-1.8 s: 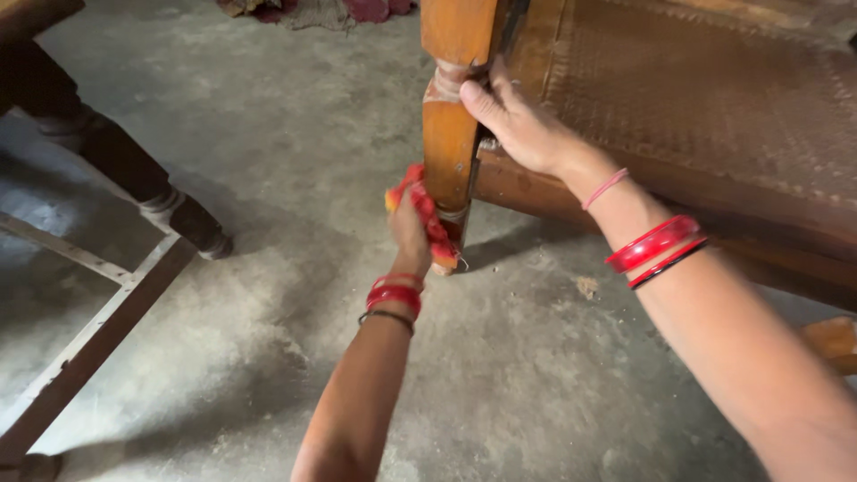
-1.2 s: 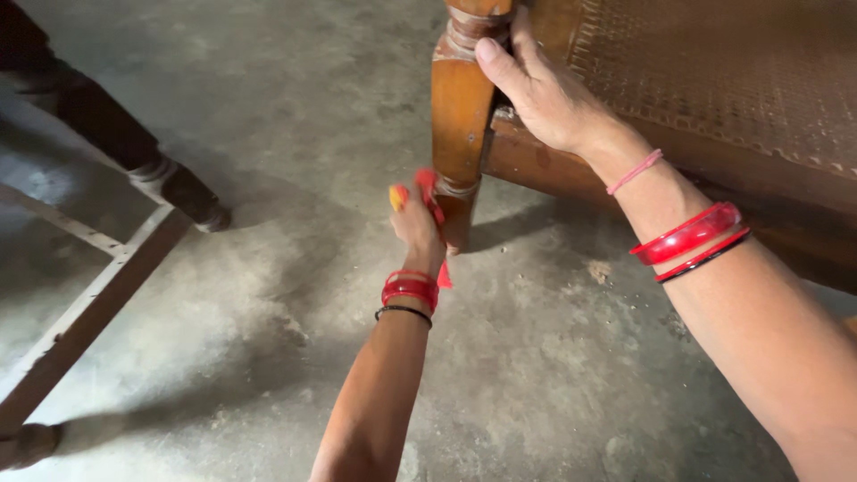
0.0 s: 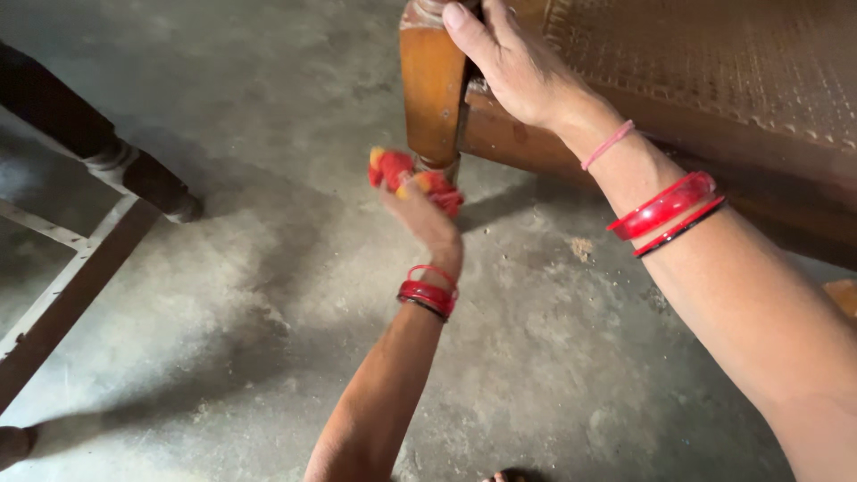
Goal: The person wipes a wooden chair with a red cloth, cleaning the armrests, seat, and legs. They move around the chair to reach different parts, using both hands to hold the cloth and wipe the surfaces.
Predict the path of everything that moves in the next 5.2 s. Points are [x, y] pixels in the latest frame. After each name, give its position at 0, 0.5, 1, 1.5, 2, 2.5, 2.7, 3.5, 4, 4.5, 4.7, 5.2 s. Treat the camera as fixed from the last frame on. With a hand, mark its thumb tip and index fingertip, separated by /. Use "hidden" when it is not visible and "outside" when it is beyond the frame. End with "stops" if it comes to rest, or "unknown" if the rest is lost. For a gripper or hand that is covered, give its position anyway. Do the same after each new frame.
red and yellow cloth: [416, 181] [426, 186] [430, 162] [430, 167] [420, 169] [417, 190] [406, 154] [404, 168] [411, 38] [406, 39] [423, 75] outside
left hand: [411, 180]/[394, 177] [450, 169]/[443, 142] [466, 156]/[437, 132] [474, 157]/[422, 139] [461, 175]/[416, 155] [447, 184]/[410, 170] [393, 144]/[400, 122] [392, 140]/[405, 142] [378, 8]/outside [371, 13]/outside [376, 17]/[400, 38] outside
right hand: [456, 12]/outside [460, 5]/outside [463, 7]/outside [462, 14]/[460, 31] unknown

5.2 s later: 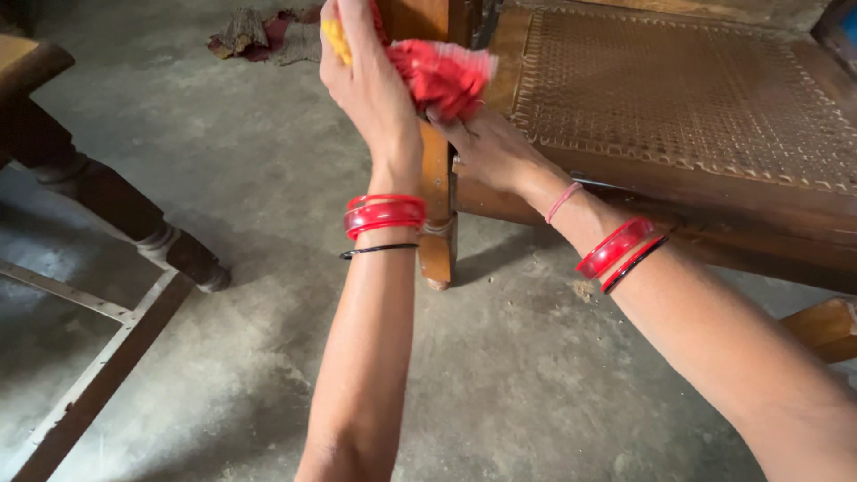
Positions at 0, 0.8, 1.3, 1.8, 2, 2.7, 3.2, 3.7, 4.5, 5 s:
red and yellow cloth: [422, 67] [396, 32] outside outside outside outside outside outside [635, 110] [792, 136]
left hand: [352, 19]/[373, 20] outside outside outside outside outside outside outside outside [487, 14]/outside
right hand: [428, 116]/[427, 91] [439, 110]/[444, 113] [453, 100]/[440, 68] outside outside [377, 39]/outside outside outside [626, 126]/[626, 115] [785, 134]/[797, 120]

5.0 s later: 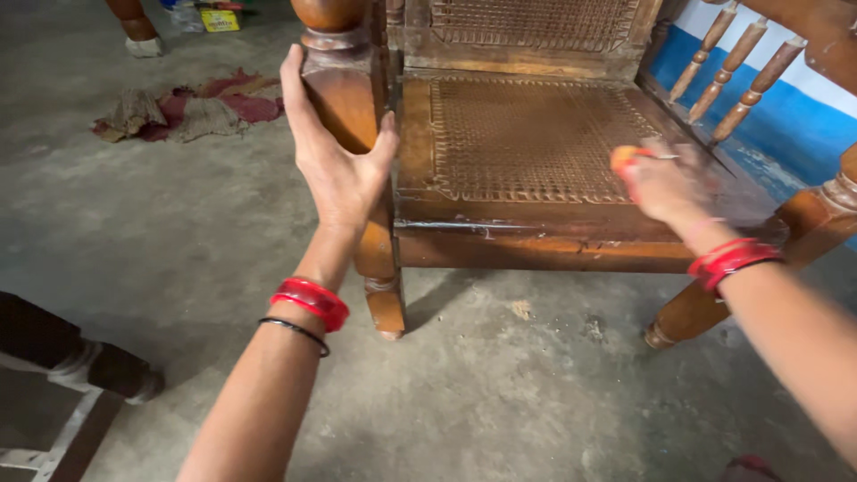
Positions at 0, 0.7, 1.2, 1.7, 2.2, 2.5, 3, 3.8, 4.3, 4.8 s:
red and yellow cloth: [632, 165] [433, 115] [424, 112] [419, 104] [429, 147] [441, 105] [426, 120] [422, 132] [505, 172] [444, 130]
left hand: [387, 118]/[290, 58] [303, 104]/[325, 119] [311, 101]/[329, 121] [310, 96]/[325, 126] [311, 101]/[327, 129] [312, 100]/[327, 127] [309, 96]/[327, 121] [311, 100]/[327, 130] [310, 97]/[325, 129] [315, 99]/[332, 119]
right hand: [627, 164]/[632, 152] [392, 126]/[391, 129] [383, 129]/[380, 127] [366, 133]/[371, 131] [397, 192]/[391, 191] [394, 132]/[396, 125] [397, 167]/[401, 168] [395, 129]/[398, 137] [516, 187]/[509, 189] [438, 136]/[443, 132]

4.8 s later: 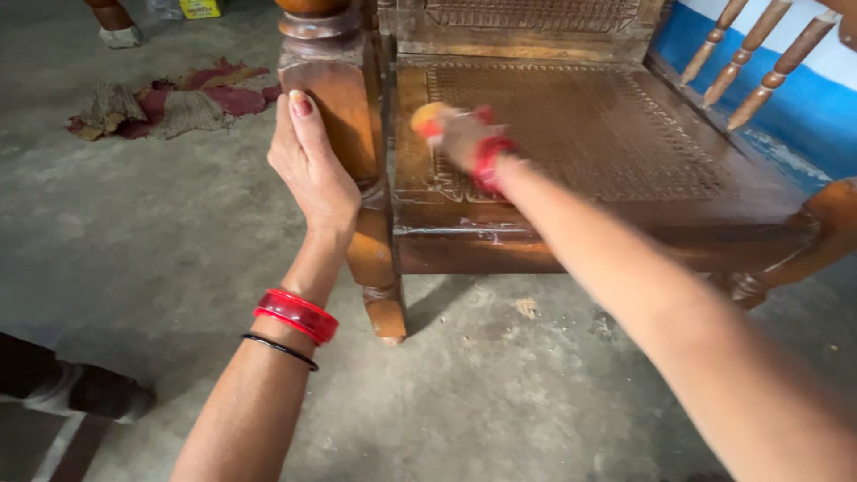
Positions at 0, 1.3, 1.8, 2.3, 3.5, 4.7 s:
red and yellow cloth: [439, 123] [708, 165] [546, 173] [467, 165] [546, 212] [433, 263]
right hand: [434, 130]/[438, 126] [687, 168]/[695, 168] [559, 190]/[548, 185] [462, 192]/[460, 189] [545, 252]/[563, 220] [472, 269]/[419, 285]

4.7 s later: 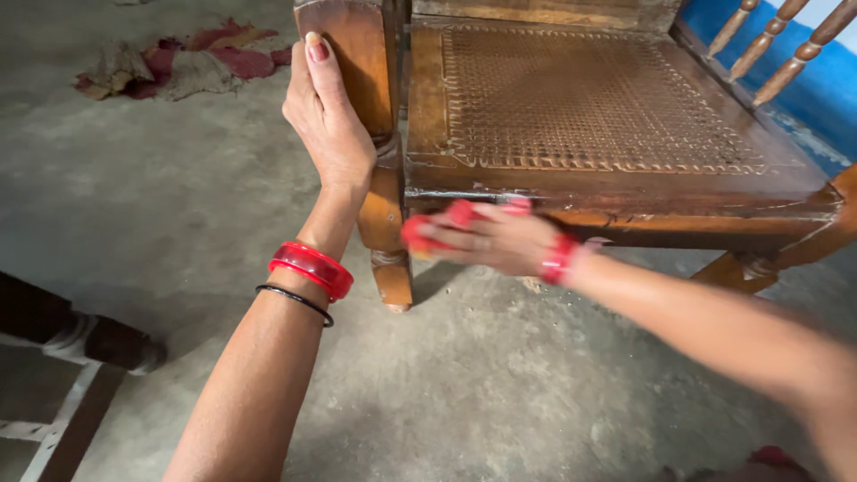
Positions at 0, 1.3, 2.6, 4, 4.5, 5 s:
red and yellow cloth: [445, 226] [760, 178] [634, 176] [457, 59] [657, 56] [462, 54]
left hand: [311, 44]/[333, 66] [530, 177]/[507, 142] [485, 154]/[492, 130] [485, 67]/[444, 60] [492, 57]/[443, 42] [468, 12]/outside
right hand: [483, 234]/[430, 247] [721, 196]/[756, 172] [645, 165]/[635, 163] [447, 79]/[441, 74] [593, 51]/[598, 52] [426, 83]/[410, 53]

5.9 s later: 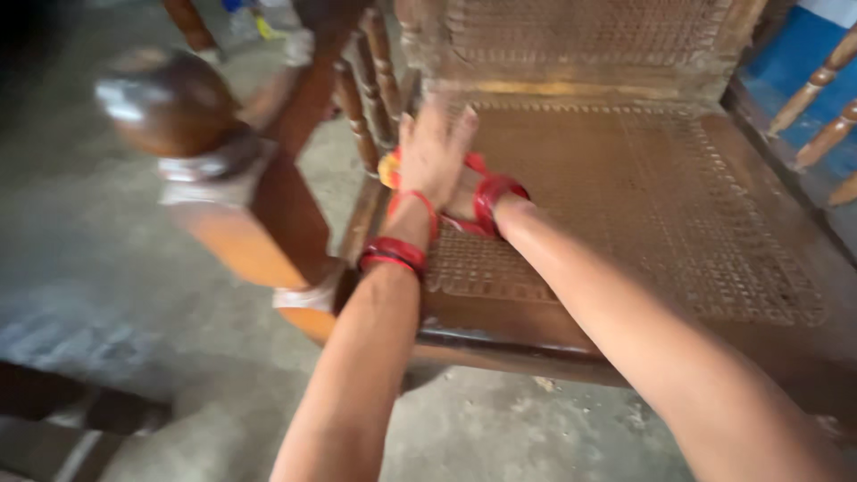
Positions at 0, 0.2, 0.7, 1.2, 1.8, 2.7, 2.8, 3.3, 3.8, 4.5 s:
red and yellow cloth: [394, 170] [499, 189] [453, 172] [386, 146] hidden hidden [400, 191] [335, 286] [314, 314] [304, 186]
left hand: [470, 122]/[449, 90] [486, 156]/[446, 98] [302, 62]/[272, 67] [226, 80]/[220, 64] [216, 124]/[224, 82] [217, 125]/[249, 82] [198, 125]/[237, 85] [152, 132]/[229, 110] [170, 114]/[221, 80] [150, 109]/[208, 74]
right hand: [418, 198]/[409, 180] [428, 209]/[424, 191] [382, 80]/[373, 67] [367, 80]/[339, 73] [323, 81]/[302, 83] [312, 118]/[297, 106] [329, 146]/[323, 134] [331, 217]/[324, 173] [314, 225]/[320, 170] [308, 138]/[296, 88]

